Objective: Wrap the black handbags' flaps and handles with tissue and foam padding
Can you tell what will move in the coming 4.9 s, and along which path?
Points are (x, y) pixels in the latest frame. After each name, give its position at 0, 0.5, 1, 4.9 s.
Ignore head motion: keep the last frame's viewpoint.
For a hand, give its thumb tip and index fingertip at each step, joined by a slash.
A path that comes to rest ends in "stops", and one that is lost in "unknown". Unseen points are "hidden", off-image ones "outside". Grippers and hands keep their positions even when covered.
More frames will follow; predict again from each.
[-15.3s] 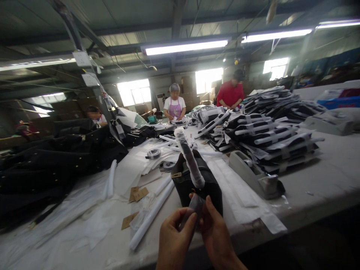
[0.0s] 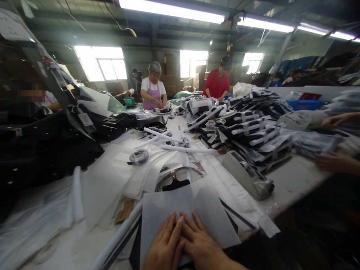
black handbag: (181, 219) (182, 220) (183, 221) (178, 198)
white tissue sheet: (186, 219) (185, 223) (185, 225) (177, 204)
left hand: (181, 241)/(182, 218) (179, 246)/(183, 228) (177, 248)/(183, 233) unknown
right hand: (180, 269)/(169, 232) (197, 239)/(187, 229) (196, 240)/(186, 232) (193, 193)/(190, 199)

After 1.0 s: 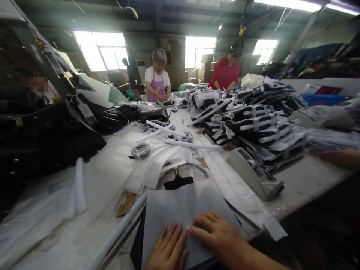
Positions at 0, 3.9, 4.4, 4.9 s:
black handbag: (184, 219) (181, 196) (185, 212) (185, 228)
white tissue sheet: (187, 224) (179, 202) (193, 223) (191, 237)
right hand: (198, 239)/(188, 231) (196, 192)/(193, 196) (187, 181)/(184, 176) (192, 222)/(183, 222)

